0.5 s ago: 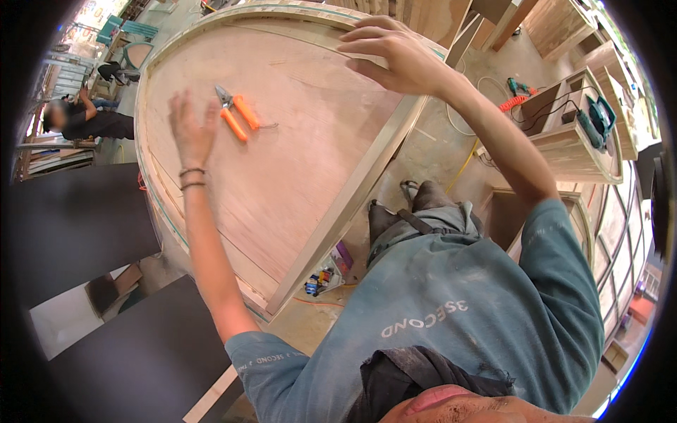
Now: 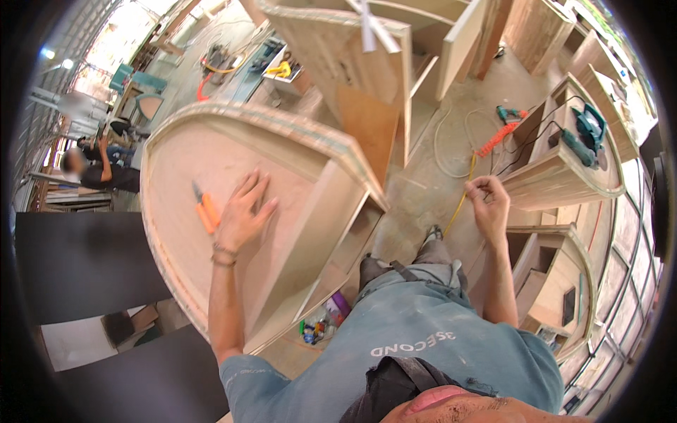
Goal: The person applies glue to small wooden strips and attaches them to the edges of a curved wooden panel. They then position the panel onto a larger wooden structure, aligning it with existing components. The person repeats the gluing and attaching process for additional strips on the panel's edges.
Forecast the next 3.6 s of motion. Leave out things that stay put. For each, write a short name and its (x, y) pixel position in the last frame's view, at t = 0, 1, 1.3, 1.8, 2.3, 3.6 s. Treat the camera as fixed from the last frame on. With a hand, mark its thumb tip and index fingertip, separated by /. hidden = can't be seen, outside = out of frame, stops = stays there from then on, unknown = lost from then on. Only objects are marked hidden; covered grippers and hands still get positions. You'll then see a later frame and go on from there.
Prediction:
long gray strip: (366, 23) (364, 7) (379, 12) (215, 149) (227, 179) (226, 179)
left hand: (272, 203)/(264, 178) (401, 48)/(358, 30) (398, 39)/(373, 32) (267, 154)/(246, 167) (262, 185)/(249, 204) (278, 138)/(249, 170)
right hand: (469, 187)/(474, 187) (499, 122)/(504, 126) (485, 113)/(490, 116) (456, 100)/(457, 100) (464, 98)/(463, 98) (464, 106)/(460, 104)

